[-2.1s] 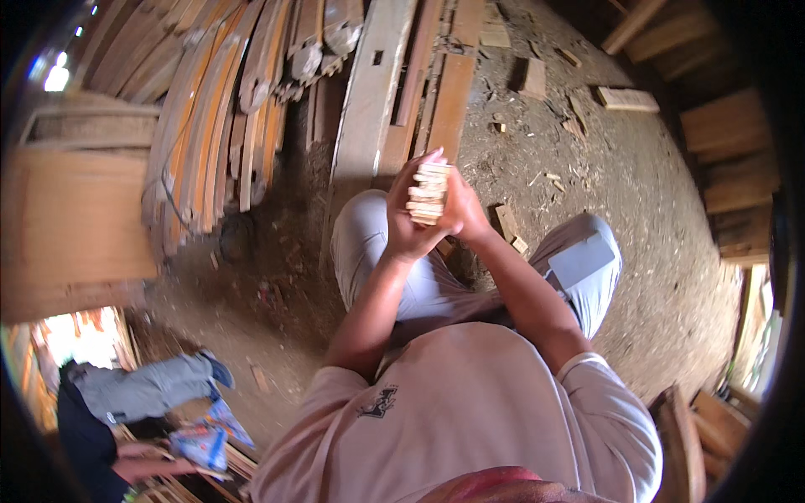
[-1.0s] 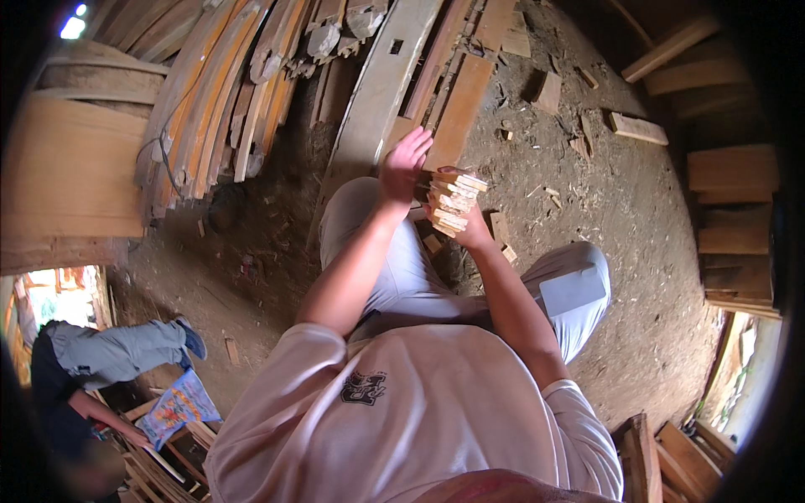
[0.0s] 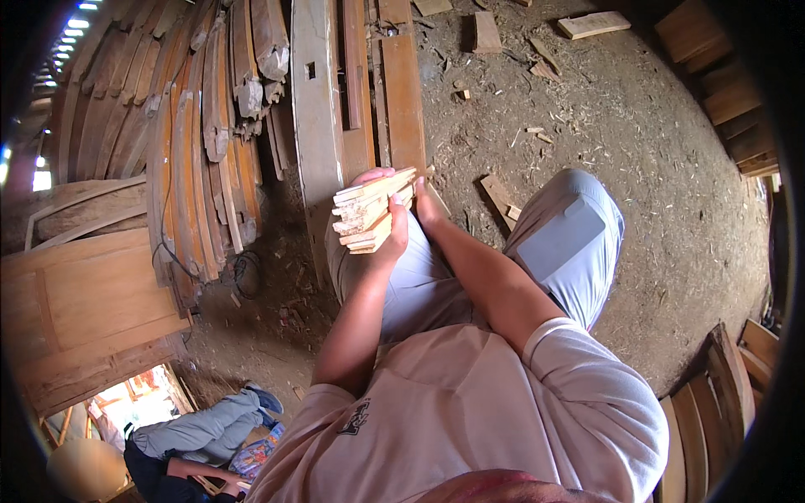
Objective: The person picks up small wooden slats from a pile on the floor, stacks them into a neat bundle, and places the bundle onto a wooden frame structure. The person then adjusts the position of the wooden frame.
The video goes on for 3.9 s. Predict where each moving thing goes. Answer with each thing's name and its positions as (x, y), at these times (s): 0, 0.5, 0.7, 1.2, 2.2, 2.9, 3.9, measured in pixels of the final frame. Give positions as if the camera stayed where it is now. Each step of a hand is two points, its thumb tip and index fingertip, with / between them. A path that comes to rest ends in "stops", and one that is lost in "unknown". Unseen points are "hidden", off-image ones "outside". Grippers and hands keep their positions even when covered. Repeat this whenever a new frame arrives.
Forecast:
bundle of pale wooden slats: (374, 209) (359, 222) (362, 224) (373, 236) (395, 208) (392, 215) (388, 208)
left hand: (393, 196)/(381, 174) (378, 202)/(365, 181) (380, 207)/(365, 187) (391, 213)/(377, 195) (413, 198)/(389, 178) (424, 196)/(400, 170) (413, 191)/(391, 178)
right hand: (422, 176)/(401, 180) (421, 180)/(396, 182) (417, 177)/(391, 177) (408, 177)/(394, 177) (429, 105)/(439, 110) (373, 202)/(348, 219) (375, 204)/(353, 208)

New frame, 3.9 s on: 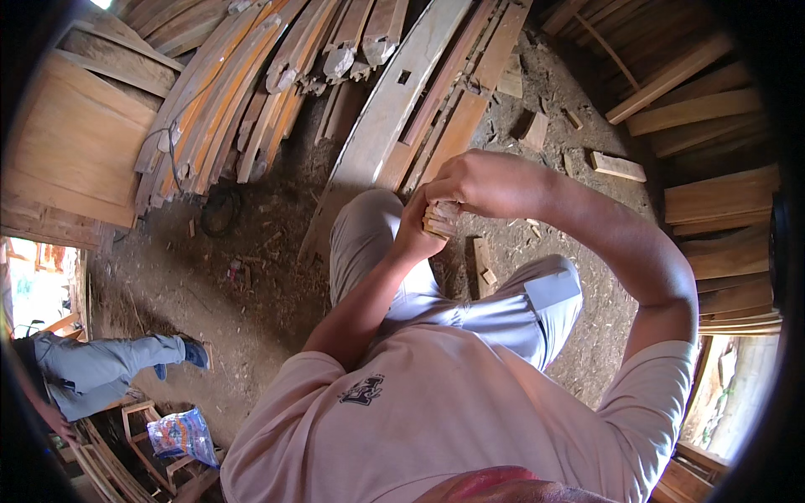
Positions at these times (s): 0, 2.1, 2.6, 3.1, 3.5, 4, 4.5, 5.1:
left hand: (452, 216)/(445, 197) (455, 223)/(442, 194) (461, 231)/(439, 184) (459, 233)/(444, 201) (450, 221)/(444, 199) (442, 215)/(445, 204) (447, 216)/(442, 199) (450, 217)/(443, 200)
right hand: (453, 206)/(435, 200) (417, 238)/(437, 190) (419, 239)/(443, 191) (423, 245)/(442, 196) (419, 245)/(441, 195) (419, 222)/(442, 200) (416, 246)/(447, 191) (443, 248)/(457, 199)

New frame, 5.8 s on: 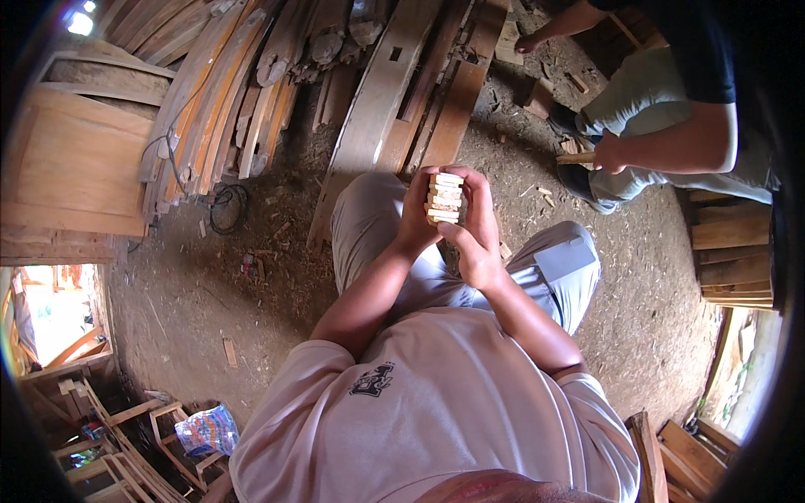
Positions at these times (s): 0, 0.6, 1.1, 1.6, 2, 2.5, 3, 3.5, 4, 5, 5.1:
left hand: (453, 193)/(446, 176) (449, 196)/(436, 172) (455, 197)/(440, 173) (458, 196)/(438, 171) (456, 199)/(433, 173) (462, 205)/(437, 170) (464, 207)/(439, 171) (465, 203)/(440, 172) (466, 198)/(441, 171) stops
right hand: (446, 229)/(451, 175) (440, 213)/(440, 167) (438, 216)/(445, 165) (436, 217)/(439, 163) (439, 212)/(433, 164) (438, 205)/(437, 166) (443, 202)/(440, 168) (446, 197)/(438, 171) (450, 187)/(441, 171) (444, 226)/(443, 164) (445, 225)/(443, 164)

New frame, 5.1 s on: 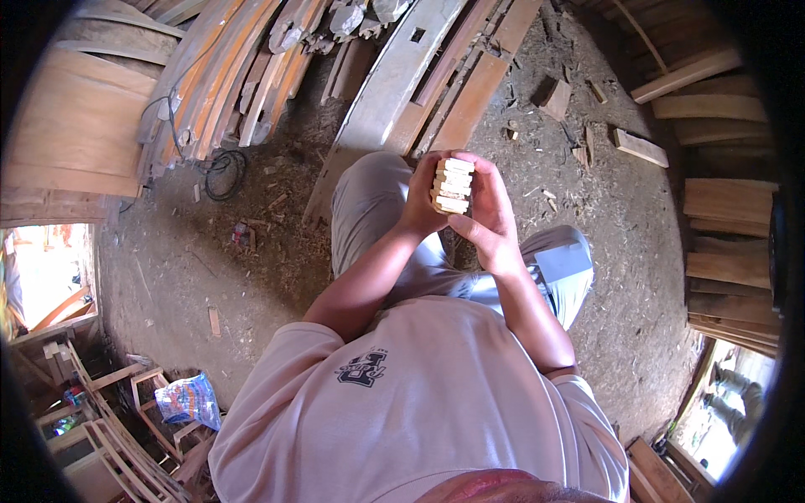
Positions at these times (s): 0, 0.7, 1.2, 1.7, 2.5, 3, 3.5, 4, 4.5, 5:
right hand: (452, 222)/(458, 158) (461, 219)/(457, 160) (463, 208)/(461, 159) (459, 199)/(459, 161) (463, 188)/(452, 161) (468, 178)/(456, 160) (469, 169)/(454, 157) (446, 217)/(467, 162) (457, 225)/(466, 218) (455, 223)/(461, 215)

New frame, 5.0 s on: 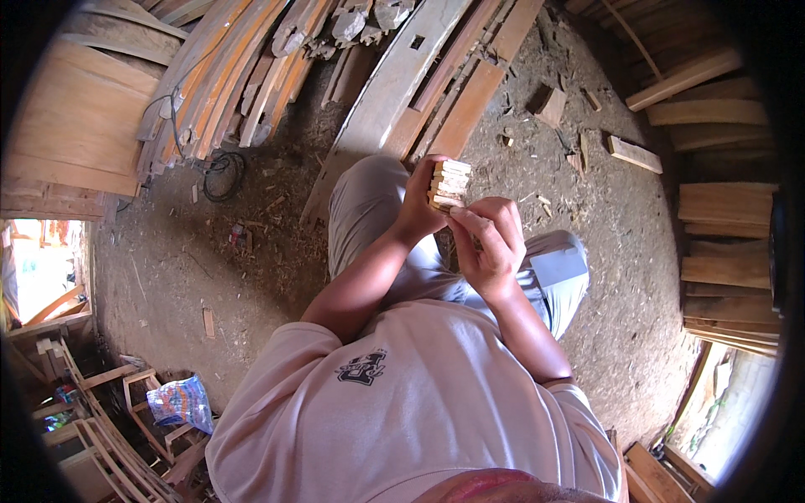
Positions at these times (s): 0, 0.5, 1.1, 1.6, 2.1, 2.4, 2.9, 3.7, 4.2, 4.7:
bundle of pale wooden slats: (449, 186) (449, 187) (448, 189) (448, 190) (449, 191) (450, 188) (436, 151) (217, 382) (197, 466) (126, 458)
left hand: (460, 188)/(453, 165) (465, 194)/(451, 163) (468, 196)/(449, 165) (464, 189)/(455, 167) (464, 191)/(455, 168) (466, 194)/(457, 169) (456, 154)/(446, 129) (133, 315)/(148, 302) (102, 420)/(111, 401) (71, 455)/(92, 448)
right hand: (452, 220)/(459, 210) (459, 206)/(462, 195) (460, 208)/(462, 200) (467, 188)/(468, 177) (468, 185)/(468, 172) (479, 172)/(473, 162) (446, 232)/(479, 160) (340, 409)/(279, 335) (406, 499)/(326, 441) (241, 495)/(178, 437)

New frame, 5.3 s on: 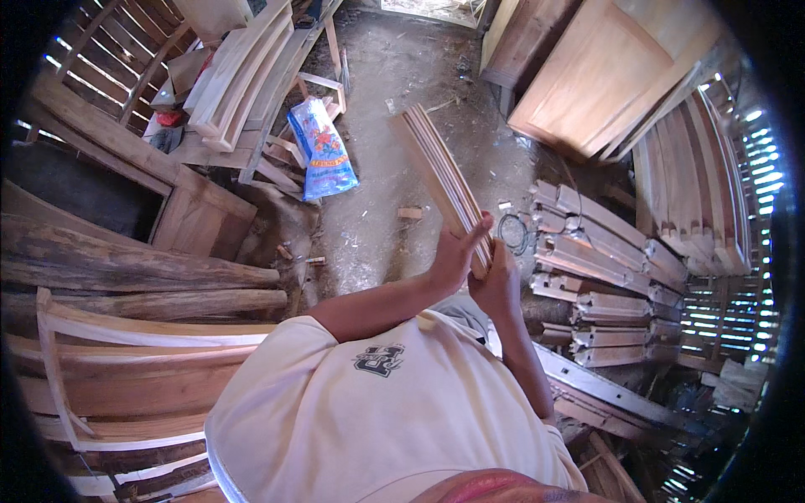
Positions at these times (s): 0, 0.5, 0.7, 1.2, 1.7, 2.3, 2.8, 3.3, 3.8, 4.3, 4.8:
bundle of pale wooden slats: (450, 195) (401, 81) (362, 69) (332, 130) (341, 174) (383, 166) (407, 170) (383, 164) (351, 161) (319, 159) (317, 173)
blue printed plastic sack: (322, 150) (322, 150) (322, 150) (322, 150) (322, 150) (322, 150) (322, 150) (322, 150) (322, 150) (330, 156) (362, 167)
left hand: (483, 222)/(482, 215) (439, 86)/(438, 86) (379, 63)/(373, 63) (342, 125)/(331, 127) (352, 167)/(352, 178) (387, 155)/(396, 161) (408, 158)/(418, 168) (380, 147)/(372, 160) (352, 150)/(343, 155) (327, 155)/(318, 158) (321, 162)/(315, 166)
right hand: (471, 266)/(490, 241) (447, 145)/(453, 95) (453, 129)/(445, 88) (507, 147)/(510, 151) (466, 79)/(468, 84) (377, 50)/(380, 52) (395, 62)/(399, 64) (392, 76)/(396, 76) (374, 126)/(370, 128) (333, 151)/(324, 150) (363, 152)/(361, 152)

